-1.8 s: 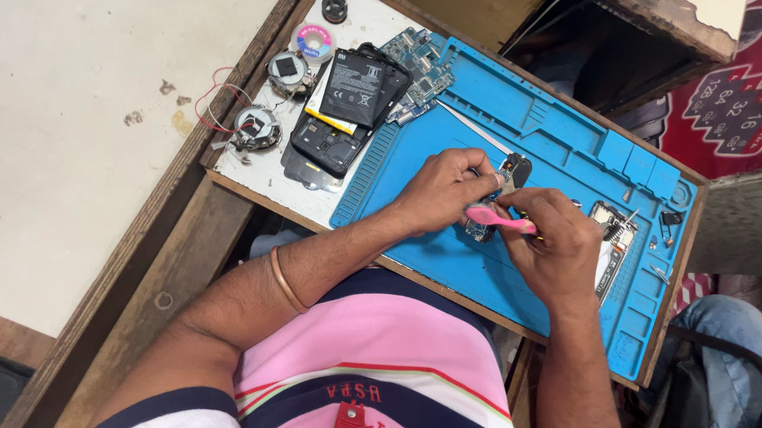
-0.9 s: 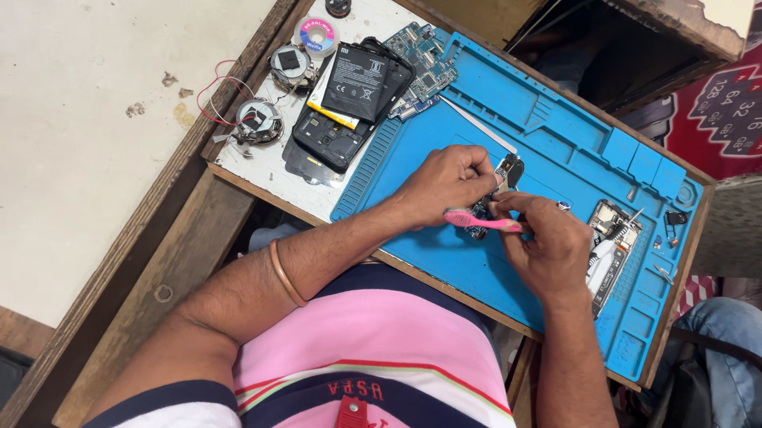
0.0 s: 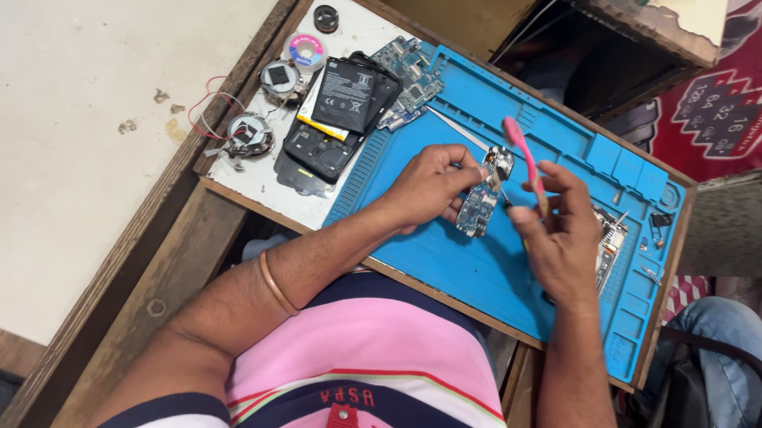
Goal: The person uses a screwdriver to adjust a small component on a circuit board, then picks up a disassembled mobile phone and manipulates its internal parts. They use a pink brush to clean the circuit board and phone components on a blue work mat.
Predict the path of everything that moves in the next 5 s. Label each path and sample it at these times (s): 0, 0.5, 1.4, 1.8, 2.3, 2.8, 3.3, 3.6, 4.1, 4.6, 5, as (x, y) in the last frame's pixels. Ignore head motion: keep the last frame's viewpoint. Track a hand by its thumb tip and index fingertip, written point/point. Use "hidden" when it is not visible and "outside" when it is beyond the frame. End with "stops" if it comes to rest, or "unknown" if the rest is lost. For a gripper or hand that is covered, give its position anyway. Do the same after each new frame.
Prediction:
pink toothbrush: (532, 172) (540, 200) (577, 205) (542, 201) (525, 199) (594, 205) (593, 203) (588, 201) (569, 207) (544, 204) (527, 204)
narrow blue circuit board with black end: (485, 193) (483, 177) (503, 202) (497, 213) (496, 212) (496, 203) (495, 199) (495, 197) (495, 200) (494, 203) (491, 206)
tiny silver metal piece: hidden hidden hidden hidden hidden (526, 207) (523, 212) (515, 212) (509, 217) (497, 205) hidden
left hand: (483, 172)/(478, 183) (479, 157)/(474, 169) (502, 189)/(498, 196) (505, 199)/(494, 208) (502, 193)/(494, 205) (496, 185)/(487, 198) (494, 184)/(488, 194) (494, 181)/(488, 193) (495, 184)/(487, 194) stops
right hand: (522, 204)/(542, 178) (561, 213)/(557, 200) (527, 215)/(539, 203) (506, 209)/(517, 207) (508, 209)/(517, 206) (538, 209)/(542, 210) (528, 217)/(538, 200) (523, 220)/(531, 207) (521, 214)/(525, 206) (499, 215)/(509, 205) (500, 213)/(507, 208)

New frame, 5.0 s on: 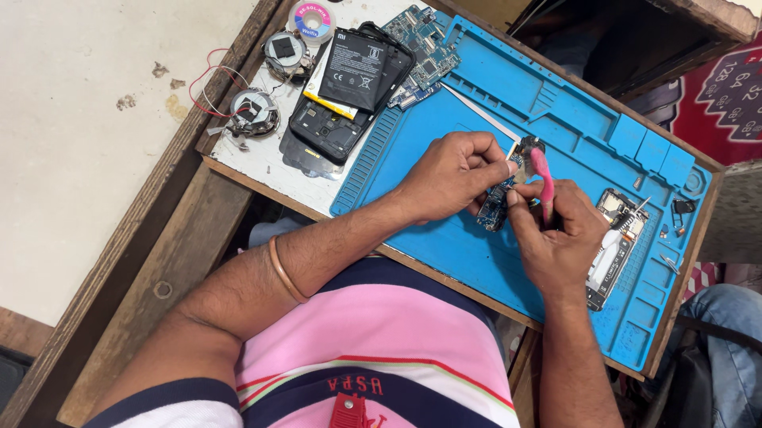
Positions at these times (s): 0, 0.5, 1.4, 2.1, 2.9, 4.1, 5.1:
pink toothbrush: (547, 184) (515, 199) (509, 198) (483, 210) (572, 167) (518, 189) (598, 174)
narrow blue circuit board with black end: (506, 187) (510, 179) (504, 180) (503, 182) (519, 187) (510, 185) (538, 184)
left hand: (513, 167)/(500, 179) (512, 165)/(499, 179) (506, 166)/(497, 177) (505, 166)/(494, 176) (519, 173)/(508, 184) (510, 171)/(501, 177) (518, 186)/(532, 166)
right hand: (516, 193)/(524, 189) (506, 196)/(517, 197) (501, 197)/(511, 194) (499, 206)/(501, 196) (504, 208)/(540, 190) (501, 203)/(507, 186) (524, 204)/(555, 187)

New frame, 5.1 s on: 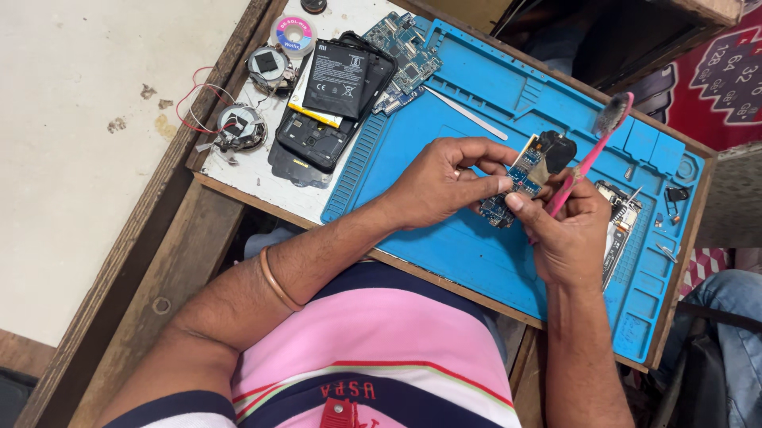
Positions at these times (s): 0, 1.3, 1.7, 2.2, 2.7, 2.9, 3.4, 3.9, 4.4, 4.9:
pink toothbrush: (586, 164) (587, 159) (596, 164) (601, 162) (613, 167) (615, 166) (607, 164) (604, 165) (602, 165) (592, 165)
narrow blue circuit board with black end: (526, 178) (531, 183) (535, 178) (535, 179) (547, 175) (547, 175) (539, 178) (536, 179) stops
tiny silver metal piece: hidden (518, 191) (505, 182) (502, 176) (436, 216) (435, 217) hidden hidden hidden hidden
left hand: (505, 182)/(519, 161) (506, 179)/(521, 161) (502, 183)/(502, 176) (501, 176)/(501, 173) (428, 228)/(447, 212) (429, 226)/(440, 213) (490, 185)/(485, 178) (495, 187)/(507, 172) (499, 199)/(499, 188) (506, 204)/(502, 196)
right hand: (515, 199)/(544, 180) (541, 184)/(540, 184) (532, 185)/(540, 185) (536, 182)/(544, 180) (551, 178)/(558, 179) (550, 179)/(558, 179) (541, 182)/(547, 179) (538, 183)/(545, 182) (534, 186)/(544, 185) (526, 187)/(533, 183)

